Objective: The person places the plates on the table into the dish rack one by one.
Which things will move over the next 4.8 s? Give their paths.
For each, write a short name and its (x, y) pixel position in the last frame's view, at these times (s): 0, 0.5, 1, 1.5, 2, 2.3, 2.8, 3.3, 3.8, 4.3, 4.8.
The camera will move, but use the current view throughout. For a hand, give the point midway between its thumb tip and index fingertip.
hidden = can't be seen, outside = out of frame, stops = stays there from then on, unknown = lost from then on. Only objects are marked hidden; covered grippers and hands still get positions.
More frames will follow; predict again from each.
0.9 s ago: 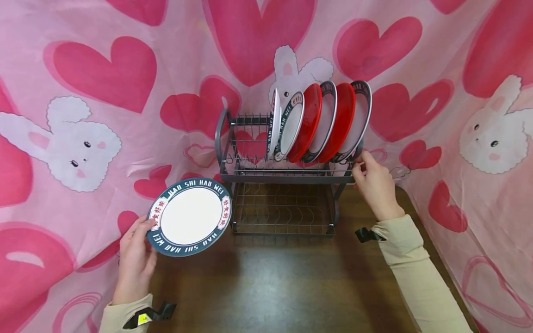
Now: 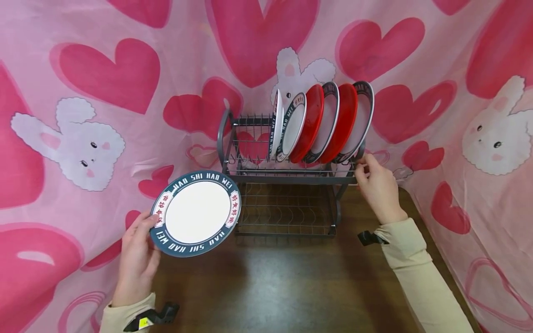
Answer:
white plate with dark blue lettered rim: (196, 213) (201, 211) (204, 208) (204, 208) (210, 206) (214, 205) (218, 203) (222, 202) (221, 199) (222, 196) (226, 193)
left hand: (152, 210) (157, 206) (159, 204) (160, 203) (165, 201) (170, 199) (176, 198) (180, 198) (181, 197) (184, 198) (188, 197)
right hand: (362, 164) (365, 161) (348, 164) (319, 170) (303, 173) (295, 175) (272, 177) (257, 180) (252, 177) (250, 171) (256, 164)

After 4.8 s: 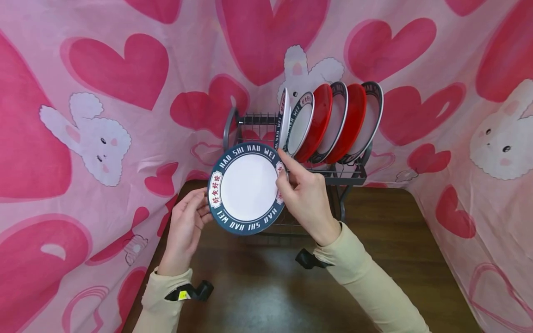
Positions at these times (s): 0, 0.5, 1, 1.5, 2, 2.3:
white plate with dark blue lettered rim: (247, 188) (265, 181) (274, 175) (273, 163) (271, 143) (269, 131)
left hand: (205, 191) (211, 177) (222, 167) (227, 164) stops
right hand: (279, 160) (297, 154) (306, 149) (302, 136) (298, 111) (293, 100)

